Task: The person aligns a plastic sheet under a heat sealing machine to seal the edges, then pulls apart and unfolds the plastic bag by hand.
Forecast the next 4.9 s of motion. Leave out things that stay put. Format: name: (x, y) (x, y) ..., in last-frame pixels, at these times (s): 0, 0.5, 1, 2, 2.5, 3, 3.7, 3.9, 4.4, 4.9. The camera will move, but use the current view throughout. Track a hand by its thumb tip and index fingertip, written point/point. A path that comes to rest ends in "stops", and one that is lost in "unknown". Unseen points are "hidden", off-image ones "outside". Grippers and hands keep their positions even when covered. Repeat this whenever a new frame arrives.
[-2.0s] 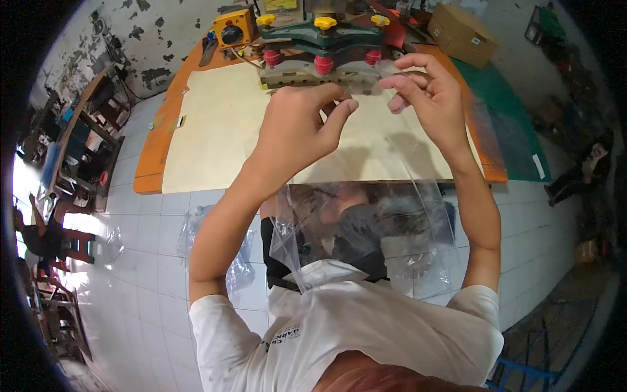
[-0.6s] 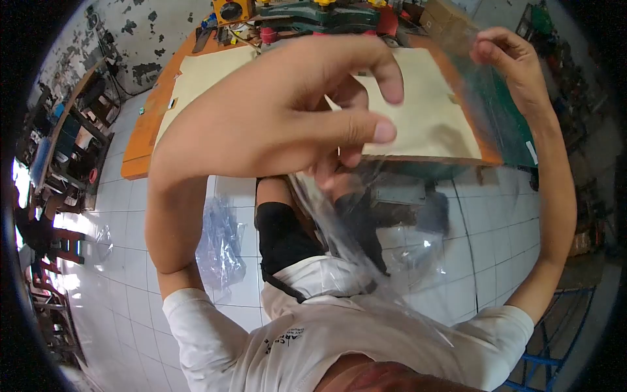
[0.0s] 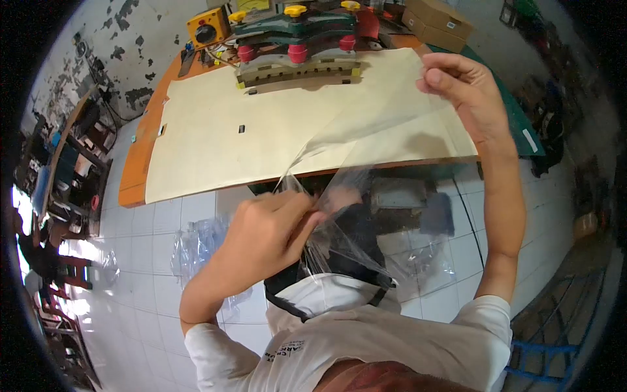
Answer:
clear plastic bag: (377, 181) (348, 184) (340, 194) (334, 193) (343, 180) (349, 179) (361, 172) (363, 172) (353, 173) (351, 168)
left hand: (317, 220)/(308, 212) (348, 144)/(336, 124) (325, 138)/(330, 139) (317, 139)/(323, 138) (304, 172)/(301, 156) (284, 205)/(272, 177) (292, 180)/(292, 165) (291, 179)/(294, 157) (282, 200)/(274, 195) (279, 185)/(274, 178)
right hand: (432, 75)/(422, 60) (359, 113)/(352, 92) (342, 116)/(333, 110) (327, 117)/(323, 112) (369, 82)/(364, 79) (447, 51)/(442, 46) (445, 55)/(436, 48) (443, 54)/(434, 47) (424, 51)/(419, 49) (424, 42)/(415, 37)

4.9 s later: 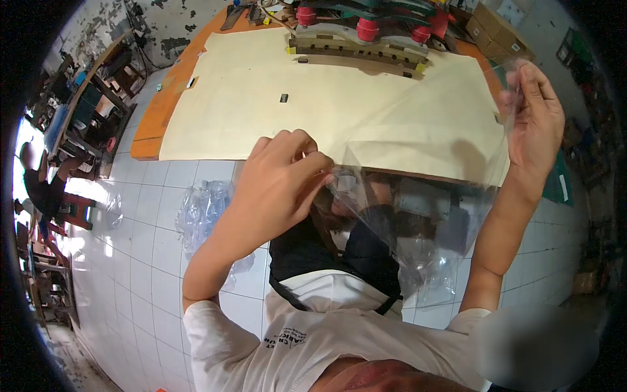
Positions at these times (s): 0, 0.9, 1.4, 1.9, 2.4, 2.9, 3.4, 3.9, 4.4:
clear plastic bag: (421, 186) (405, 192) (393, 192) (384, 192) (374, 193) (376, 193) (382, 193) (378, 192) (387, 192)
left hand: (326, 181)/(323, 171) (306, 177)/(306, 169) (292, 175)/(291, 170) (281, 176)/(280, 175) (272, 182)/(266, 169) (283, 166)/(273, 150) (298, 167)/(289, 135) (295, 165)/(292, 135) (307, 177)/(308, 173)
right hand: (527, 71)/(516, 60) (507, 79)/(499, 75) (499, 90)/(488, 91) (488, 89)/(478, 92) (470, 93)/(461, 100) (495, 97)/(486, 100) (505, 102)/(496, 101) (501, 104)/(493, 106) (509, 90)/(498, 91)

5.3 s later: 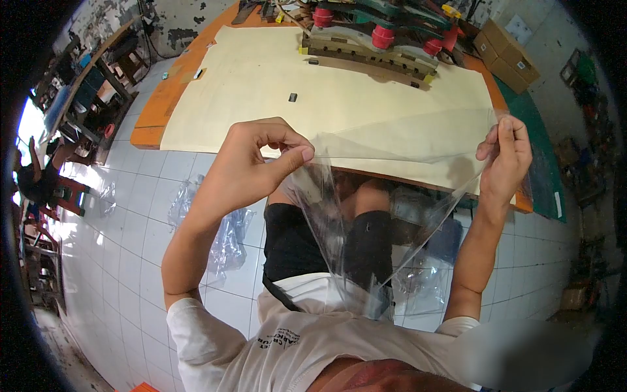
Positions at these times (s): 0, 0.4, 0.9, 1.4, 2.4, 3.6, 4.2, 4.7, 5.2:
clear plastic bag: (382, 196) (381, 196) (371, 188) (357, 183) (355, 165) (356, 180) (368, 184) (390, 195) (387, 192)
left hand: (309, 154)/(306, 151) (300, 153)/(298, 153) (283, 116)/(293, 125) (275, 104)/(284, 119) (282, 90)/(288, 99) (300, 107)/(302, 114) (291, 115)/(292, 122) (330, 157)/(322, 143) (318, 142)/(314, 143)
right hand: (507, 118)/(497, 120) (504, 124)/(496, 125) (497, 134)/(487, 134) (477, 129)/(471, 130) (476, 124)/(468, 125) (487, 133)/(480, 135) (503, 138)/(495, 139) (515, 129)/(506, 131) (511, 126)/(503, 131)

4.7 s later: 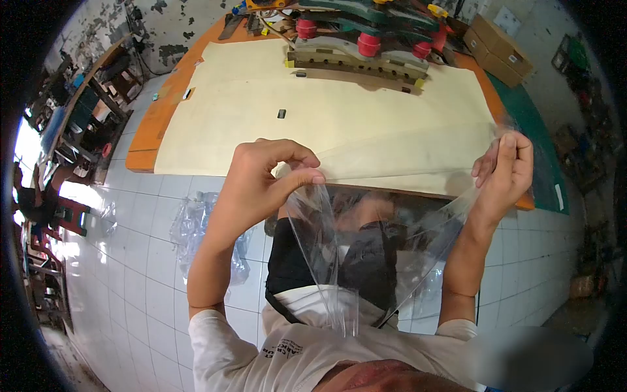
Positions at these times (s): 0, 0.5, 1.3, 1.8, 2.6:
clear plastic bag: (382, 216) (379, 213) (376, 210) (367, 215) (367, 215)
left hand: (319, 179)/(310, 165) (305, 166)/(301, 167) (298, 169)/(295, 163) (296, 170)/(302, 140) (290, 167)/(286, 169)
right hand: (512, 133)/(502, 136) (507, 131)/(499, 136) (499, 131)/(492, 135) stops

